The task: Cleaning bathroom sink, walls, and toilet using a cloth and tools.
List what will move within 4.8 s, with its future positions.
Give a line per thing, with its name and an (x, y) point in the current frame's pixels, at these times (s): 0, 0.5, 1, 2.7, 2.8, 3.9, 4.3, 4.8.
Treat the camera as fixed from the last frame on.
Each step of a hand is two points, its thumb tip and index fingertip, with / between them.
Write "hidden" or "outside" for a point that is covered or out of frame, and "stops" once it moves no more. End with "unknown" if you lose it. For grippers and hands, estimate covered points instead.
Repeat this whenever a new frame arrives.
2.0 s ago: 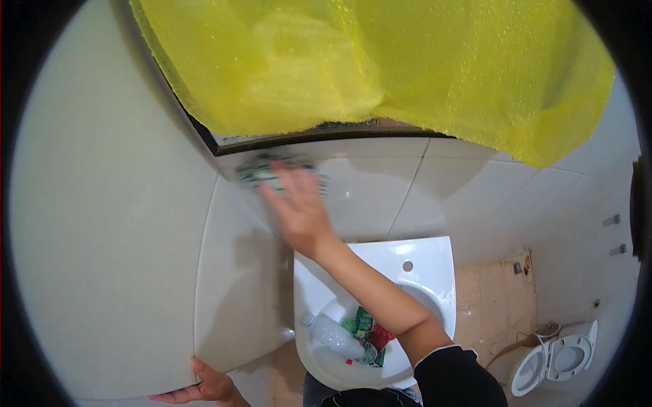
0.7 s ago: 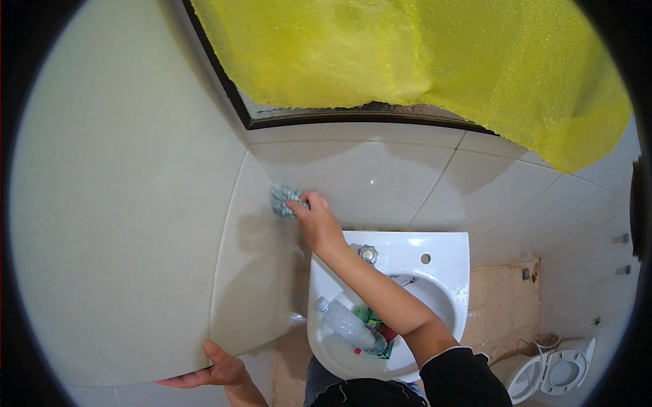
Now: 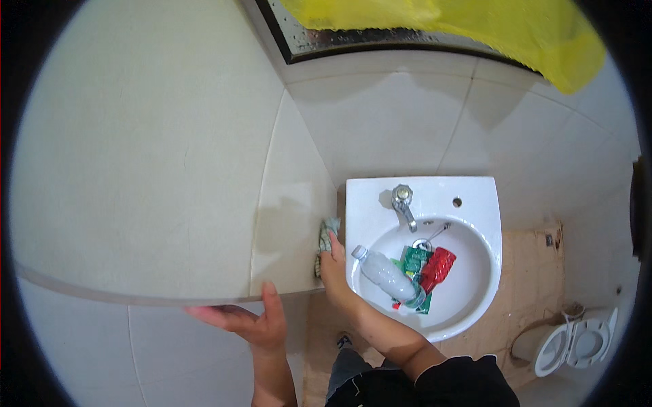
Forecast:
green-and-white checkered cloth: (327, 238) (331, 277) (341, 263) (350, 277) (349, 276) (342, 239) (343, 221) (344, 251)
left hand: (262, 294)/(188, 313) (321, 400)/(324, 389) (335, 378)/(334, 368) (326, 344)/(322, 340) (325, 345)/(322, 340) (336, 291)/(325, 291) (332, 293)/(319, 293) (329, 293)/(315, 292)
right hand: (319, 254)/(323, 227) (324, 286)/(326, 264) (342, 272)/(345, 256) (350, 281)/(352, 270) (350, 283)/(351, 272) (345, 250)/(346, 241) (345, 231)/(346, 222) (348, 263)/(348, 254)

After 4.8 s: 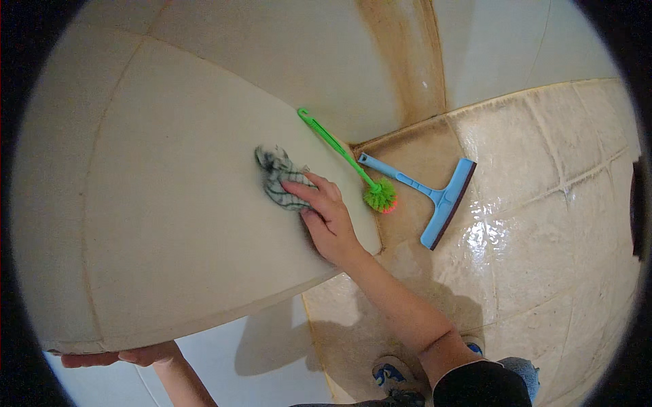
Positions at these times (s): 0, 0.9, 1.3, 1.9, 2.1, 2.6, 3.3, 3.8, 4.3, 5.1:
green-and-white checkered cloth: (282, 180) (364, 236) (337, 173) (284, 211) (345, 204) (321, 337) (313, 367) (313, 366) (309, 366) (297, 191)
blue squeegee: (433, 194) (433, 194) (433, 194) (433, 194) (433, 194) (433, 194) (443, 197) (376, 118) (343, 155) (375, 164)
left hand: (130, 360)/(69, 350) (121, 353)/(64, 352) (124, 359)/(65, 357) (114, 358)/(58, 350) (114, 344)/(61, 340) (333, 345)/(329, 326) (322, 368)/(319, 359) (325, 368)/(322, 361) (319, 366)/(312, 353) (223, 325)/(154, 313)
right hand: (313, 208)/(297, 183) (370, 254)/(368, 235) (339, 197)/(329, 175) (322, 241)/(302, 217) (347, 234)/(341, 206) (356, 334)/(335, 325) (412, 174)/(415, 160) (389, 142)/(392, 123) (332, 173)/(340, 153) (320, 220)/(307, 195)

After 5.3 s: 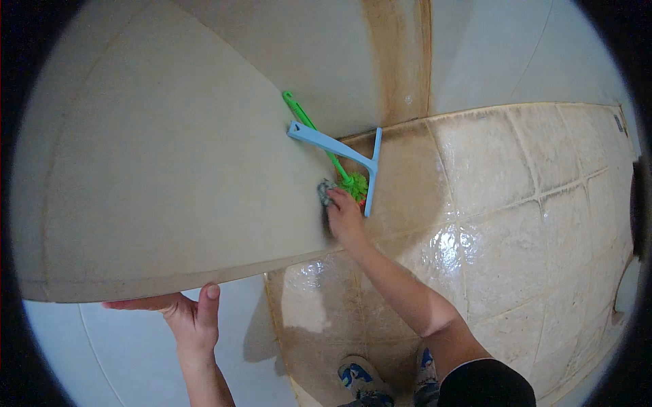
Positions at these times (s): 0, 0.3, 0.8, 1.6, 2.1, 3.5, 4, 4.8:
green-and-white checkered cloth: (326, 192) (310, 204) (294, 213) (161, 175) hidden hidden hidden hidden
left hand: (201, 281)/(139, 255) (213, 284)/(157, 254) (220, 267)/(134, 250) unknown
right hand: (326, 209)/(321, 186) (326, 235)/(319, 215) (317, 239)/(307, 216) (200, 237)/(171, 177) unknown

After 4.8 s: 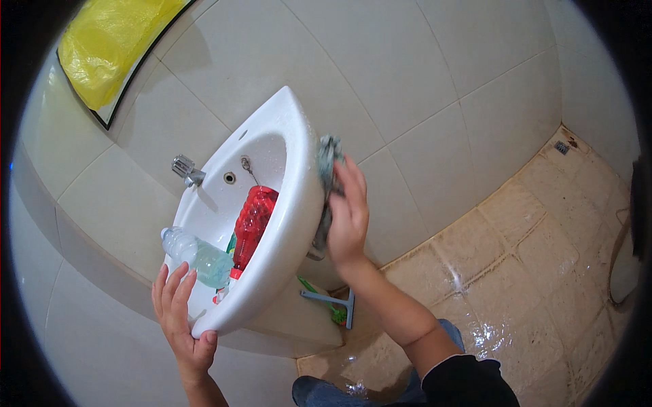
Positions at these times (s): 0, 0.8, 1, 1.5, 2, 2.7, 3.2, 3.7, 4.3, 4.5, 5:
green-and-white checkered cloth: (326, 178) (319, 199) (311, 143) (306, 131) (310, 146) (310, 135) (290, 156) (255, 271) (173, 297) (178, 283) (220, 256)
left hand: (213, 329)/(193, 276) (210, 332)/(188, 281) (210, 333)/(189, 284) (208, 338)/(186, 287) unknown
right hand: (340, 197)/(332, 165) (327, 218)/(326, 183) (324, 163)/(312, 139) (309, 130)/(302, 117) (314, 151)/(309, 131) (327, 151)/(309, 127) (302, 141)/(292, 153) (275, 285)/(242, 274) (185, 309)/(173, 300) (192, 304)/(190, 294) (227, 275)/(221, 261)

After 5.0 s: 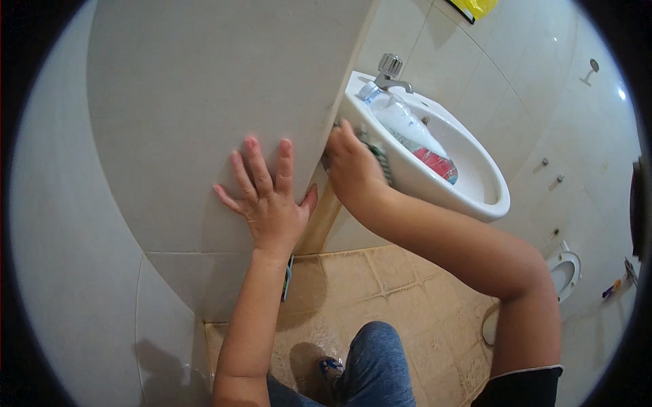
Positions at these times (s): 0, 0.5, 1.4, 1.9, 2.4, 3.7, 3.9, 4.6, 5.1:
green-and-white checkered cloth: (375, 158) (349, 114) (353, 70) (328, 113) (296, 97) (371, 66) (373, 68) (383, 84) (392, 100)
right hand: (348, 178)/(344, 159) (375, 150)/(366, 138) (370, 93)/(361, 77) (308, 122)/(303, 127) (299, 111)/(296, 117) (384, 74)/(375, 71) (393, 82)/(384, 77) (394, 99)/(387, 86) (407, 116)/(400, 107)

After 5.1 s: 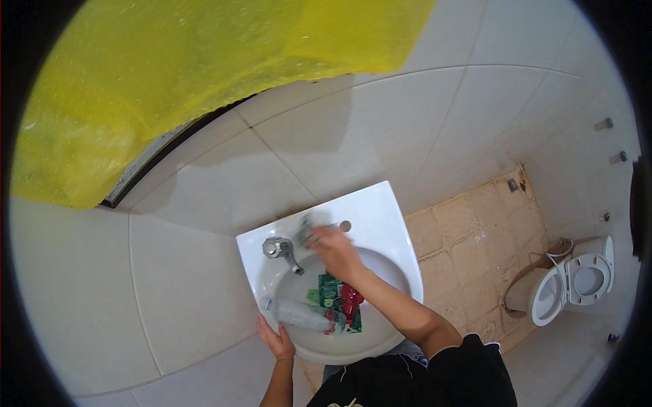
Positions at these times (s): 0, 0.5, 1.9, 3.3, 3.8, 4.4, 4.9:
green-and-white checkered cloth: (310, 230) (391, 275) (301, 205) (427, 98) (322, 184) (341, 119) outside
left hand: (281, 327)/(260, 315) (279, 325)/(259, 313) (285, 327)/(262, 318) (283, 326)/(262, 316) (271, 327)/(254, 316) (361, 271)/(335, 251) (400, 244)/(369, 228)
right hand: (326, 247)/(318, 237) (405, 284)/(391, 275) (320, 213)/(313, 210) (405, 119)/(417, 99) (341, 193)/(348, 179) (366, 137)/(360, 125) outside

